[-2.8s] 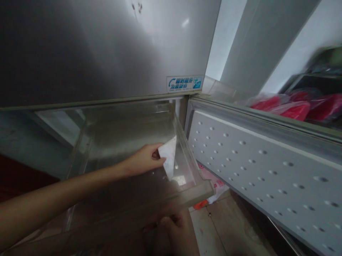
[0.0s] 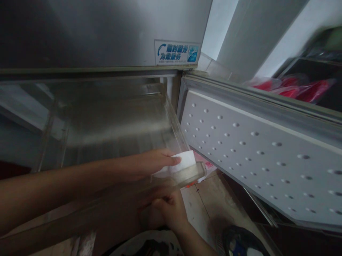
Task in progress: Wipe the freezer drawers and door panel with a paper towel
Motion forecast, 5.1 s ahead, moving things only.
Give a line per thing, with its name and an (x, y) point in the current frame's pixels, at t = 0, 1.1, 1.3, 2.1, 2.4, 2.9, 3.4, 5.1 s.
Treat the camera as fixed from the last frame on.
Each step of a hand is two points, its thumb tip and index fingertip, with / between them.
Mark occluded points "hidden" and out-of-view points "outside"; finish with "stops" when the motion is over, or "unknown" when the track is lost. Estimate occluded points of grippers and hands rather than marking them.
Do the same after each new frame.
white paper towel: (179, 164) (182, 169) (180, 163) (116, 153) (140, 150) (159, 142) hidden hidden
clear plastic freezer drawer: (112, 149) (108, 149) (109, 142) (98, 140) (99, 137) (100, 132) (107, 137) (102, 141)
left hand: (183, 161)/(179, 172) (187, 168)/(174, 177) (183, 163)/(175, 171) (120, 155)/(120, 171) (144, 153)/(142, 174) (161, 143)/(157, 161) unknown
right hand: (149, 198)/(140, 211) (147, 201)/(137, 211) (145, 188)/(133, 202) (139, 171)/(126, 178) (138, 171)/(126, 179) (139, 171)/(126, 180) (142, 171)/(129, 179) (142, 173)/(131, 177)

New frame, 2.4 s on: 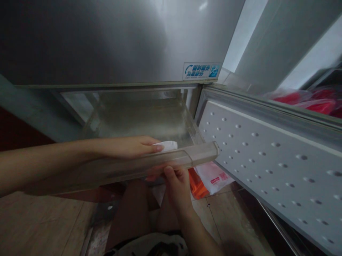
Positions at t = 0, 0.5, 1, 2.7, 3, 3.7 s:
white paper towel: (166, 147) (181, 143) hidden hidden (122, 156) (180, 146)
left hand: (170, 150)/(165, 169) (184, 143)/(178, 159) unknown

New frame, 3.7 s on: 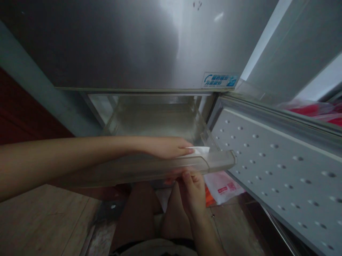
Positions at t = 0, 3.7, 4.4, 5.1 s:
white paper towel: (197, 152) hidden (104, 166) (108, 154)

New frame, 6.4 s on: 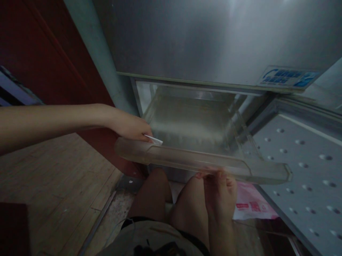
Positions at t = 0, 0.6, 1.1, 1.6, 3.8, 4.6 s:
white paper towel: (151, 142) (138, 142) (137, 142) (136, 141) hidden (149, 139)

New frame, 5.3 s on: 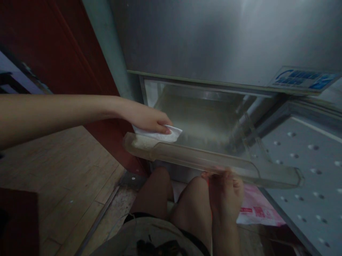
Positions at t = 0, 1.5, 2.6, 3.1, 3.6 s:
white paper towel: (157, 137) (153, 142) (152, 140) (149, 140) (146, 140)
left hand: (171, 136)/(165, 142) (164, 145)/(159, 153) (158, 140)/(150, 145) unknown

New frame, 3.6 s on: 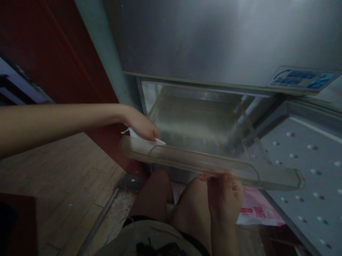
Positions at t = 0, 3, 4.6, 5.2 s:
white paper towel: (143, 142) (264, 160) (260, 160) (260, 150)
clear plastic freezer drawer: (200, 134) (209, 131) (204, 129) (205, 131)
left hand: (153, 148)/(153, 150) (284, 165)/(271, 167) (276, 160)/(270, 164) (271, 145)/(258, 149)
right hand: (224, 173)/(211, 173) (223, 172)/(213, 174) (214, 175)/(208, 168) (216, 174)/(210, 168)

